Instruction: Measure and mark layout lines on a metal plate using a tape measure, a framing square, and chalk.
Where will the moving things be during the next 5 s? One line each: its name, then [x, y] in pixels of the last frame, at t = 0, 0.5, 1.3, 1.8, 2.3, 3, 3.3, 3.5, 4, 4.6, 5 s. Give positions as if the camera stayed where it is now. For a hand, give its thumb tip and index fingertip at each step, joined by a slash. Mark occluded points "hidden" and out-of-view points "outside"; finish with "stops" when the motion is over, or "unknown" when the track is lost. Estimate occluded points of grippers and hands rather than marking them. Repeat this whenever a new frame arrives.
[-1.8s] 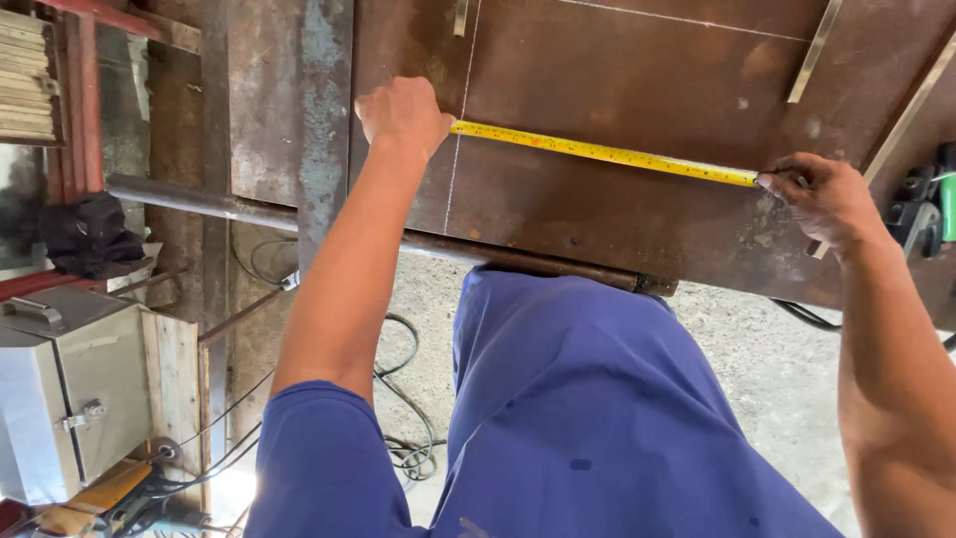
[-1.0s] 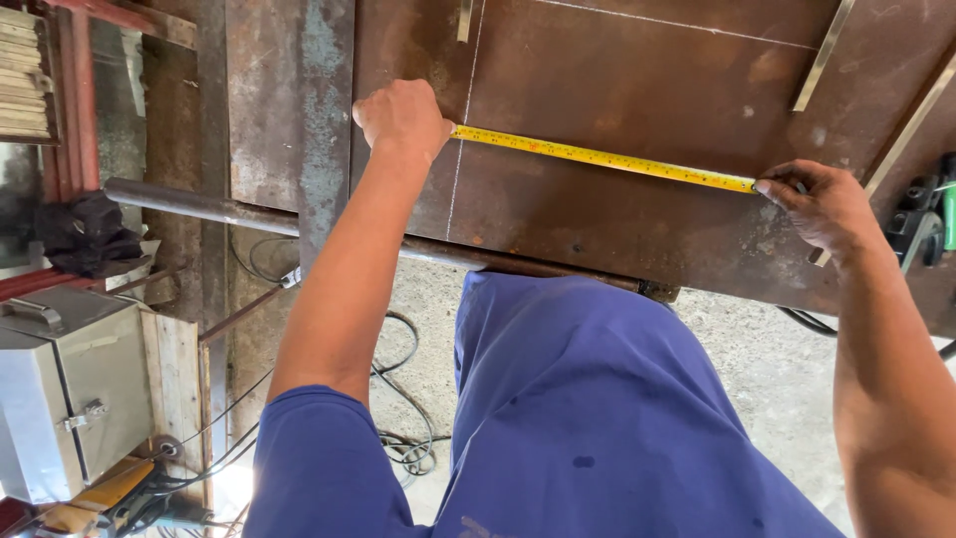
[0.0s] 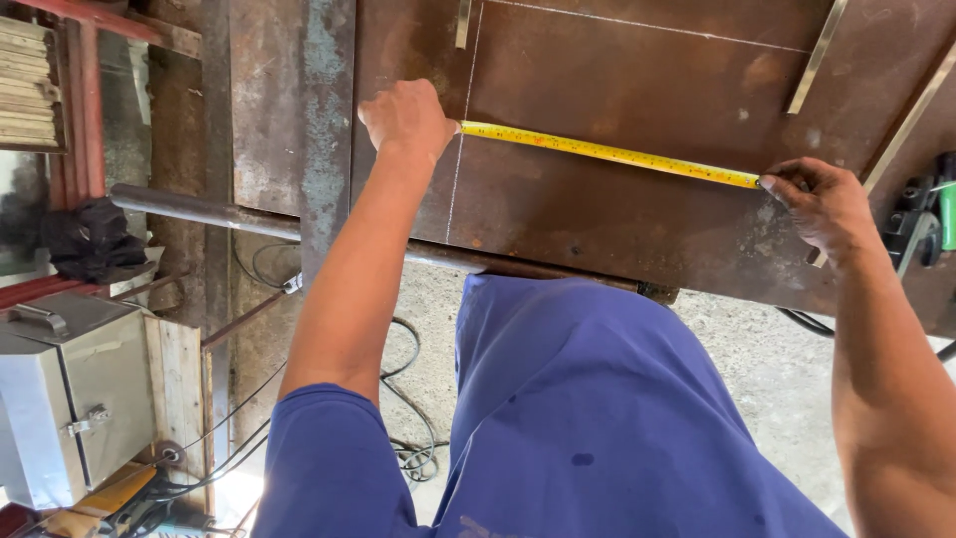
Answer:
black tape measure with yellow blade: [595, 149] [597, 159] [613, 158] [588, 160] [583, 169] [585, 224] [580, 231] [575, 229] [561, 233] [561, 230] [567, 239]
small white chalk piece: hidden hidden [754, 197] [760, 199] [810, 216] hidden hidden hidden hidden hidden hidden
left hand: [441, 125]/[418, 122] [445, 133]/[406, 122] [437, 127]/[398, 121] [439, 130]/[401, 128] [423, 177]/[412, 167] [409, 211]/[409, 202] [419, 203]/[422, 201] [422, 203]/[424, 199] [409, 193]/[406, 188] [422, 201]/[402, 192] [414, 211]/[391, 200]
right hand: [769, 184]/[770, 179] [759, 195]/[761, 192] [764, 209]/[768, 203] [767, 209]/[770, 197] [809, 220]/[811, 220] [788, 245]/[784, 232] [723, 261]/[743, 238] [722, 261]/[738, 244] [719, 261]/[718, 247] [716, 257]/[719, 247] [724, 260]/[733, 252]

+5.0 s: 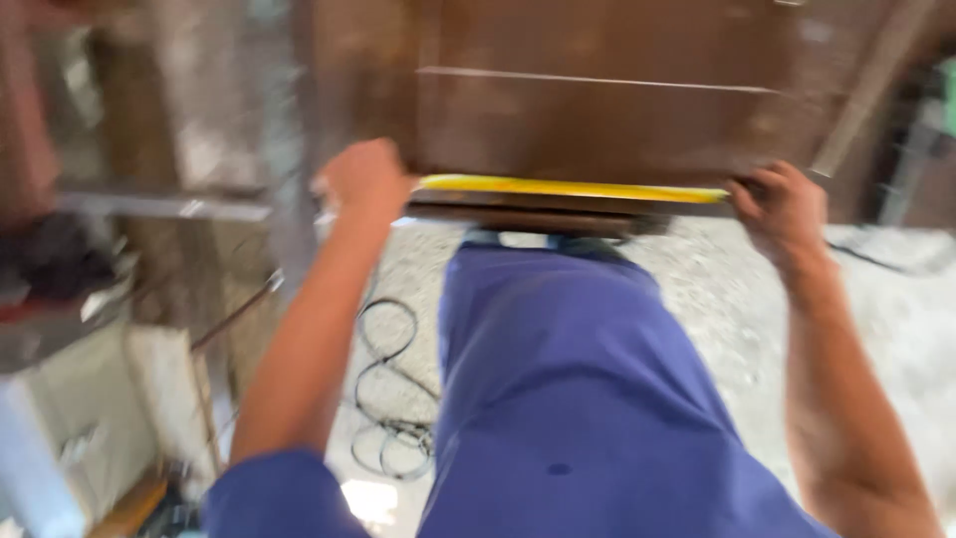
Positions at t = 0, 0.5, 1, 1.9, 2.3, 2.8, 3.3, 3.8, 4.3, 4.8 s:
black tape measure with yellow blade: [565, 188] [539, 194] [536, 199] [327, 97] [257, 84] stops
large steel framing square: [281, 105] [281, 105] [281, 105] [281, 105] [281, 105] [281, 105] [281, 105] outside outside [610, 165]
small white chalk piece: hidden [749, 208] [733, 209] [713, 144] [676, 246] [669, 286] [642, 234] [603, 158] [539, 36] hidden
left hand: [404, 185]/[379, 177] [408, 192]/[373, 187] [407, 197]/[369, 192] [351, 98]/[311, 41] outside outside [232, 49]/[152, 46] outside outside [656, 179]/[601, 161]
right hand: [734, 189]/[743, 179] [750, 214]/[752, 213] [738, 216]/[741, 214] [716, 150]/[726, 146] [678, 249]/[681, 252] [671, 290]/[673, 294] outside outside [519, 82]/[514, 63] [620, 340]/[622, 349]

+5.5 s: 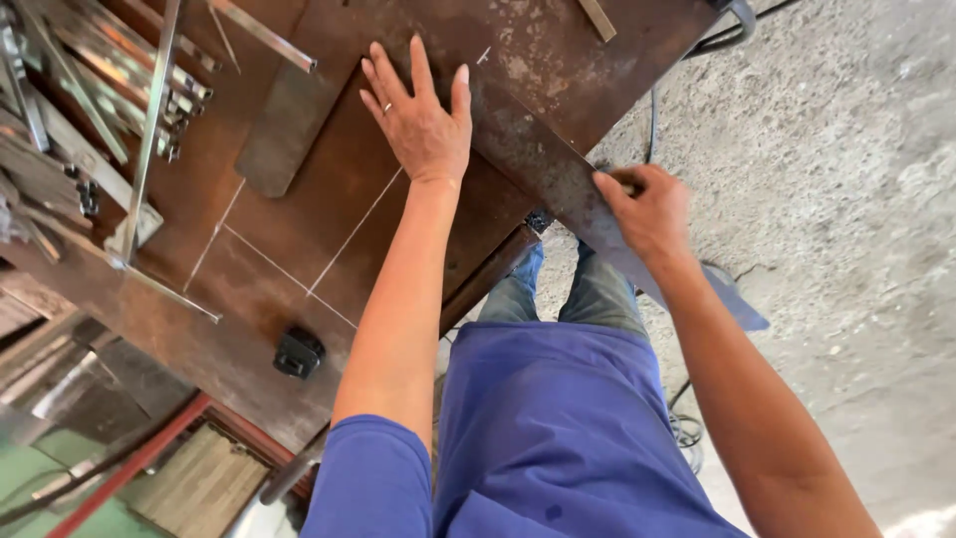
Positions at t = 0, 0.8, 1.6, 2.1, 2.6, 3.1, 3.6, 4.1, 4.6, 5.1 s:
large steel framing square: [511, 138] [501, 103] [508, 87] [486, 96] [433, 70] [431, 67] [437, 70] [453, 88] [485, 125] [516, 140]
small white chalk piece: hidden [578, 155] [582, 147] [601, 84] outside outside outside [524, 83] [627, 229] [759, 234]
left hand: [465, 70]/[417, 39] [465, 82]/[425, 47] [468, 75]/[428, 42] [490, 68]/[433, 30] [505, 137]/[426, 33] [506, 135]/[428, 34] [506, 133]/[429, 33] [506, 133]/[430, 31] [501, 137]/[419, 30] [525, 155]/[534, 165]
right hand: [600, 180]/[608, 178] [582, 161]/[588, 162] [586, 154]/[591, 155] [598, 109]/[592, 92] outside outside outside [535, 81]/[526, 73] [632, 229]/[633, 224] [774, 236]/[765, 222]

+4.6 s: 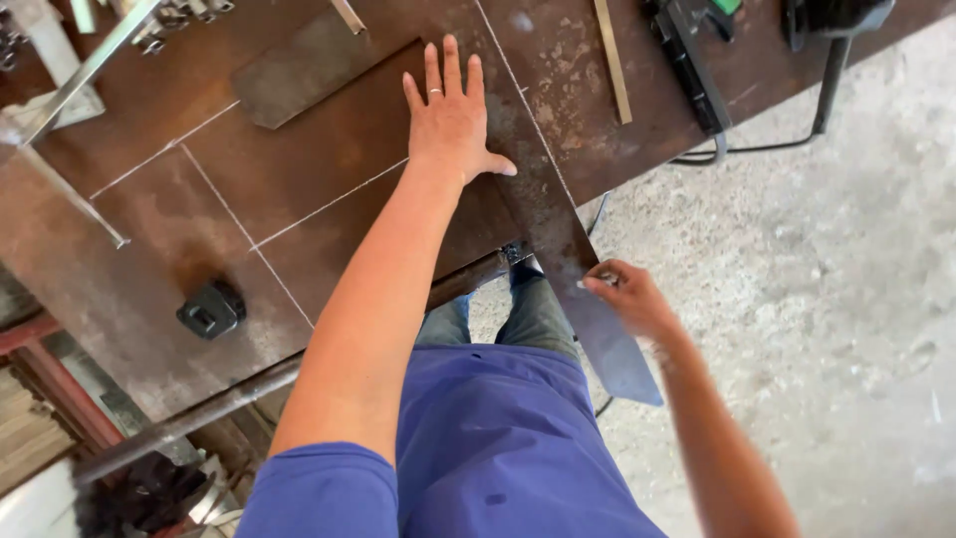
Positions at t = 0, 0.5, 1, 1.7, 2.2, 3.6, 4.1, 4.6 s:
black tape measure with yellow blade: [211, 311] [211, 311] [211, 311] [211, 311] [226, 298] [383, 377] [270, 330] [88, 239]
large steel framing square: [520, 157] [537, 171] [448, 232] [636, 194] [755, 208] hidden outside outside
small white chalk piece: [583, 284] [679, 317] hidden hidden hidden hidden hidden hidden
left hand: [505, 172]/[468, 56] [531, 194]/[532, 205] [439, 266]/[449, 272] [280, 278]/[215, 262] [271, 288]/[213, 282] [399, 352]/[393, 358] [295, 300]/[303, 295] [104, 224]/[130, 231]
right hand: [587, 285]/[587, 281] [689, 321]/[685, 309] [648, 283]/[630, 275] [664, 267]/[666, 275] [759, 243]/[744, 259] unknown

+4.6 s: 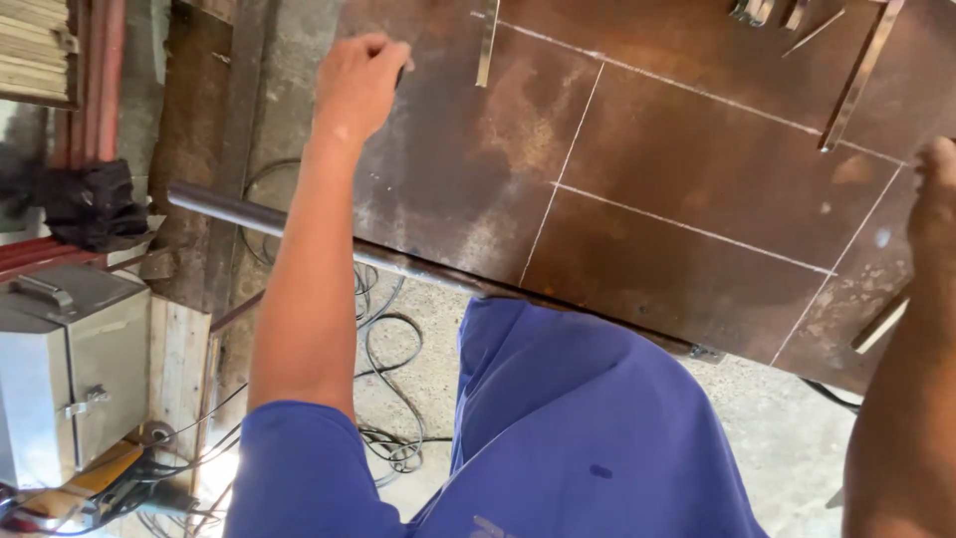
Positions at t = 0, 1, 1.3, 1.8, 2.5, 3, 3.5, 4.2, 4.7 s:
black tape measure with yellow blade: [399, 73] [459, 114] [479, 127] [595, 323] [563, 317] [614, 294] [700, 142] [696, 100] [703, 101]
welded square-tube metal frame: [862, 75] [864, 43] outside stops
left hand: [402, 56]/[399, 72] outside/[447, 6] [503, 132]/[480, 126] [615, 339]/[601, 293] [530, 319]/[535, 295] [494, 264]/[493, 247] [511, 85]/[488, 71] [513, 47]/[499, 38] [519, 53]/[493, 31]
right hand: [940, 140]/[922, 160] [859, 60]/[873, 62] [836, 179]/[873, 133] [607, 316]/[611, 304] [653, 314]/[657, 314] [751, 333]/[754, 333] [860, 200]/[856, 196] [833, 159]/[838, 156] [838, 161]/[850, 157]

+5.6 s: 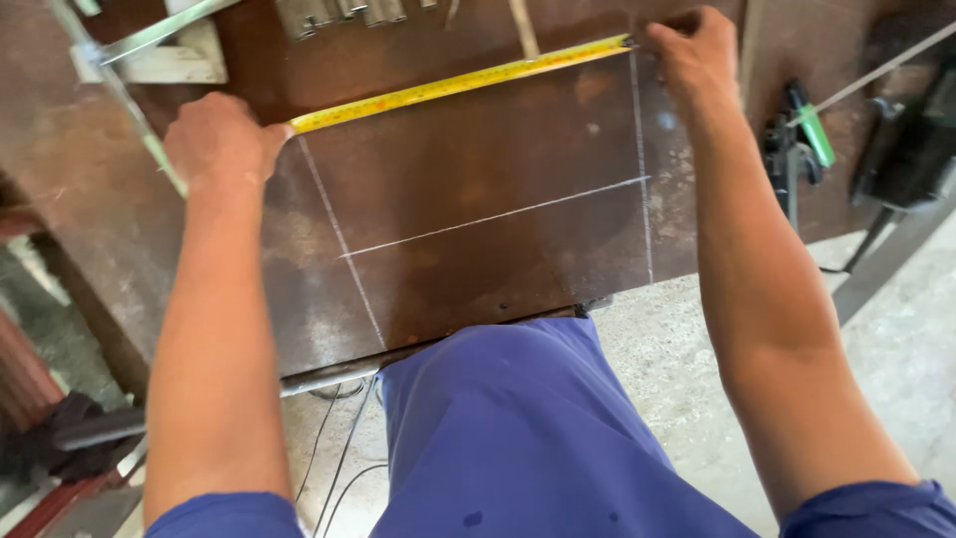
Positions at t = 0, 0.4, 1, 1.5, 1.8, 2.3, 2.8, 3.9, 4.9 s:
black tape measure with yellow blade: [448, 87] [452, 83] [446, 83] [449, 78] [449, 76] [453, 75] [456, 81] [522, 323] [543, 292]
small white chalk piece: hidden [512, 123] [471, 84] [471, 85] [470, 83] [474, 83] [478, 118] [699, 280] [719, 252]
left hand: [279, 135]/[246, 140] [279, 130]/[242, 138] [284, 127]/[247, 134] [286, 126]/[248, 133] [285, 124]/[250, 131] [288, 122]/[249, 128] [290, 124]/[252, 130] [382, 356]/[352, 361] [391, 329]/[365, 330]
right hand: [654, 28]/[662, 27] [512, 135]/[510, 126] [475, 87]/[481, 81] [478, 89]/[484, 86] [476, 87]/[484, 87] [479, 87]/[487, 84] [482, 121]/[490, 121] [681, 285]/[682, 281] [698, 257]/[703, 246]

